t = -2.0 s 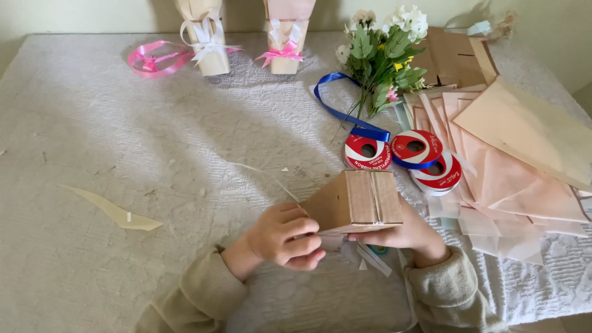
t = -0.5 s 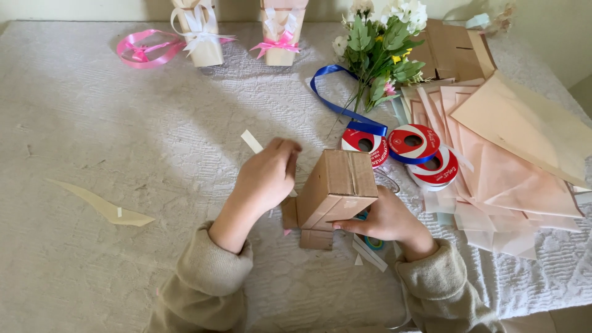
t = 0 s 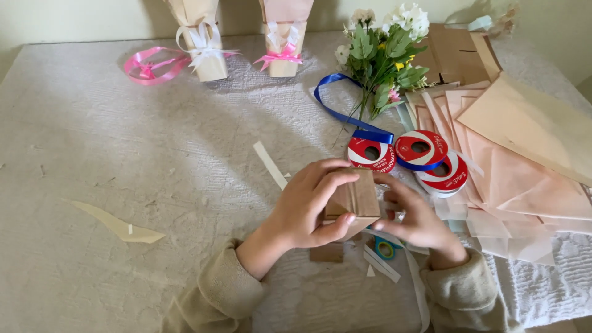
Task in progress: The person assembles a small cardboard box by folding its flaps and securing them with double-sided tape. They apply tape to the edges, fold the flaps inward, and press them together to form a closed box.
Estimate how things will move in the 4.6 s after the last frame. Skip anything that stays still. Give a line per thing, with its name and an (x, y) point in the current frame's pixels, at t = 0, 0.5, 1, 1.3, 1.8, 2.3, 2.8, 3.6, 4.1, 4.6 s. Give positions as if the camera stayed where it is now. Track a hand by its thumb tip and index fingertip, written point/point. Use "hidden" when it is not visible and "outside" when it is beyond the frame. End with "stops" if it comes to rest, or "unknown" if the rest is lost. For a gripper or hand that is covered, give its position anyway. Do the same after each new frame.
small cardboard box: (350, 203) (353, 205) (385, 215) stops
white double-sided tape roll: hidden (406, 165) (385, 168) (372, 183) (380, 193) (391, 176) (408, 170) (395, 183) (388, 186) (392, 177)
left hand: (355, 216)/(358, 175) (377, 205)/(346, 199) (378, 177)/(378, 152) (376, 192)/(370, 181) (379, 197)/(367, 191) (392, 190)/(368, 189) (390, 183)/(381, 175) (401, 194)/(396, 179) (386, 192)/(379, 186) (394, 183)/(385, 172)
right hand: (370, 228)/(368, 179) (448, 164)/(466, 145) (412, 171)/(431, 154) (405, 189)/(409, 167) (402, 189)/(403, 192) (418, 170)/(412, 174) (443, 173)/(423, 175) (417, 181)/(411, 184) (398, 192)/(385, 188) (407, 176)/(403, 185)

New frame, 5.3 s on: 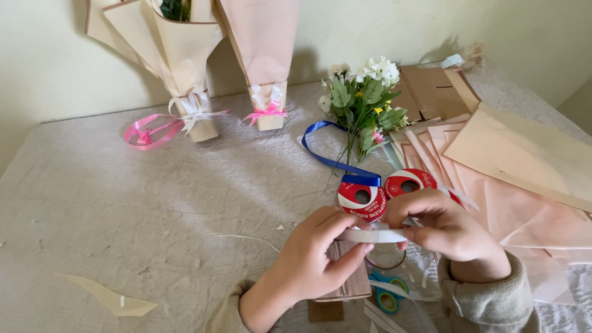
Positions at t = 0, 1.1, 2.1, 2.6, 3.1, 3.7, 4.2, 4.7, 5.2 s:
white double-sided tape roll: (372, 235) (368, 238) (369, 239) (368, 238) (366, 235) (361, 231) (342, 220) (329, 224) (331, 226)
left hand: (368, 245)/(366, 230) (368, 254)/(366, 245) (367, 252)/(364, 244) (366, 249)/(359, 246) (368, 251)/(364, 242) (364, 243)/(363, 232) (351, 237)/(356, 229) (355, 239)/(352, 239) (355, 247)/(359, 235)
right hand: (394, 233)/(403, 246) (383, 251)/(387, 252) (384, 250)/(385, 254) (382, 249)/(386, 253) (385, 246)/(385, 248) (393, 232)/(374, 229) (377, 238)/(374, 226) (373, 229)/(375, 224) (374, 228)/(373, 226)

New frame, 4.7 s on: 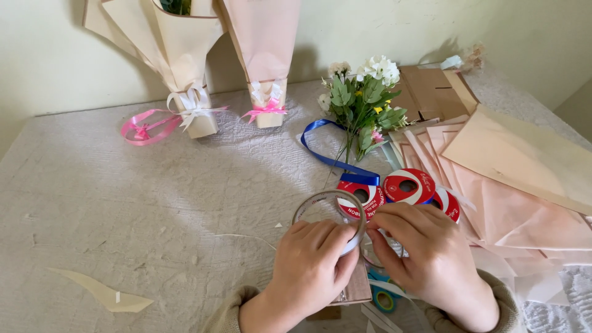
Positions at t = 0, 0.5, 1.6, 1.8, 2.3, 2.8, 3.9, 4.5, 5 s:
small cardboard box: (355, 287) (355, 287) (355, 287) (355, 287) (355, 287) (355, 287) (334, 250) (334, 248) (325, 231)
white double-sided tape roll: (328, 223) (331, 226) (342, 229) (353, 225) (359, 217) (419, 311) (343, 284) (340, 300) (336, 320)
left hand: (355, 238)/(351, 238) (355, 246)/(359, 235) (366, 247)/(363, 246) (372, 253)/(366, 247) (332, 210)/(336, 186) (343, 226)/(327, 245) (364, 290)/(340, 255) (348, 313)/(336, 271) (357, 315)/(342, 282)
right hand: (372, 228)/(375, 223) (373, 227)/(372, 226) (395, 223)/(392, 222) (425, 184)/(416, 192) (456, 220)/(448, 224) (433, 288)/(429, 288) (355, 265)/(368, 250) (366, 267)/(387, 262) (390, 280)/(417, 276)

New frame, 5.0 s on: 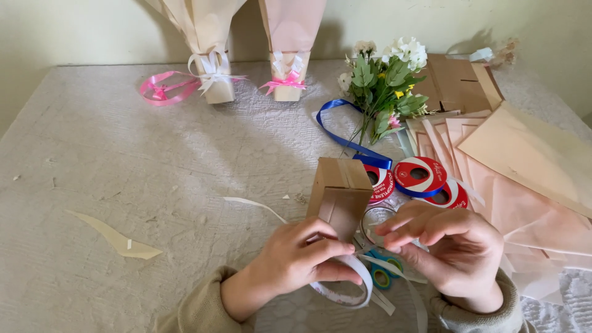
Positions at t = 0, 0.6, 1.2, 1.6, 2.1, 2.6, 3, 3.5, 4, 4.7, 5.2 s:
small cardboard box: (339, 199) (320, 182) (318, 181) (317, 177) (319, 181) (320, 186) (325, 198) (334, 201) (334, 209) (331, 205) (327, 211)
white double-sided tape roll: (340, 280) (336, 273) (343, 268) (339, 242) (337, 238) (337, 276) (343, 299) (354, 308) (336, 303) (329, 303) (333, 313)
left hand: (360, 281)/(349, 249) (352, 250)/(361, 244) (348, 255)/(341, 251) (333, 221)/(325, 220) (329, 214)/(320, 219) (338, 249)/(331, 244) (343, 271)/(326, 271) (353, 284)/(339, 273) (331, 276)/(313, 281) (327, 277)/(319, 287) (327, 293)/(308, 301)
right hand: (398, 249)/(427, 246) (422, 175)/(445, 178) (394, 173)/(417, 168) (398, 175)/(420, 169) (379, 171)/(396, 162) (353, 190)/(350, 146) (359, 204)/(348, 167) (384, 243)/(360, 210) (394, 240)/(368, 202) (380, 223)/(358, 199) (374, 224)/(346, 204)

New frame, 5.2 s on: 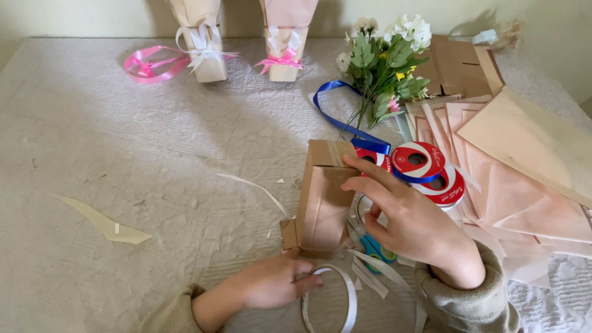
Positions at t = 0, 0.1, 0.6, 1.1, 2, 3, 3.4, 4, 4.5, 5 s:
small cardboard box: (324, 197) (322, 198) (325, 208) (325, 217) (324, 232) (328, 224) (327, 224) (327, 223) (330, 227) (332, 232)
white double-sided tape roll: (328, 300) (331, 301) (314, 297) (334, 312) (326, 309) (345, 303) (344, 303) (341, 303) (344, 302) (349, 308)
left hand: (322, 279)/(303, 287) (320, 280)/(307, 288) (312, 270)/(310, 286) (331, 300)/(350, 273) (331, 291)/(320, 260) (338, 278)/(337, 246) (337, 279)/(335, 247) (335, 278)/(336, 245) (337, 283)/(341, 251) (343, 289)/(341, 259)
right hand: (373, 211)/(345, 190) (370, 212)/(342, 191) (372, 232)/(351, 220) (377, 252)/(356, 237) (372, 248)/(346, 239) (367, 230)/(352, 229) (369, 232)/(352, 231) (369, 237)/(359, 229) (388, 218)/(405, 207) (375, 203)/(397, 204)

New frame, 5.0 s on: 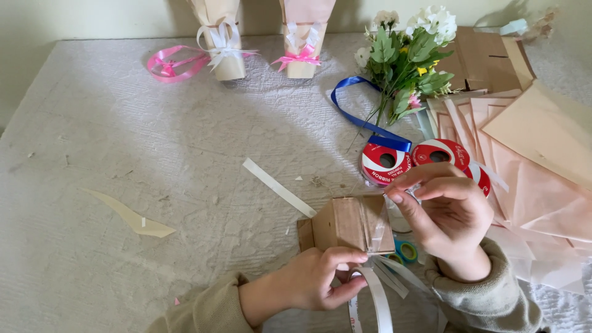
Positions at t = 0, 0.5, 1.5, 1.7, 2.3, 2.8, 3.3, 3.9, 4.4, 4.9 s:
small cardboard box: (352, 226) (353, 240) (351, 229) (351, 229) (352, 226) (353, 233) (350, 212) (348, 208) (350, 209) (350, 204)
white double-sided tape roll: (370, 302) (373, 308) (371, 302) (373, 302) (372, 302) (377, 308) (380, 285) (370, 279) (356, 289) (348, 287)
small blue-green scissors: (404, 251) (404, 251) (404, 251) (404, 251) (404, 251) (404, 251) (404, 251) (404, 251) (386, 247) (415, 241)
left hand: (362, 283)/(361, 254) (362, 289)/(361, 267) (358, 279)/(362, 256) (358, 280)/(360, 255) (357, 277)/(360, 255) (356, 279)/(368, 268) (352, 262)/(361, 247) (343, 253)/(352, 240) (339, 256)/(355, 243) (338, 248)/(359, 245)
right hand: (398, 196)/(422, 198) (375, 198)/(394, 190) (364, 191)/(381, 179) (361, 189)/(379, 178) (359, 185)/(374, 172) (355, 197)/(356, 182) (352, 183)/(354, 176) (393, 202)/(387, 199) (388, 261)/(382, 240) (426, 256)/(411, 225)

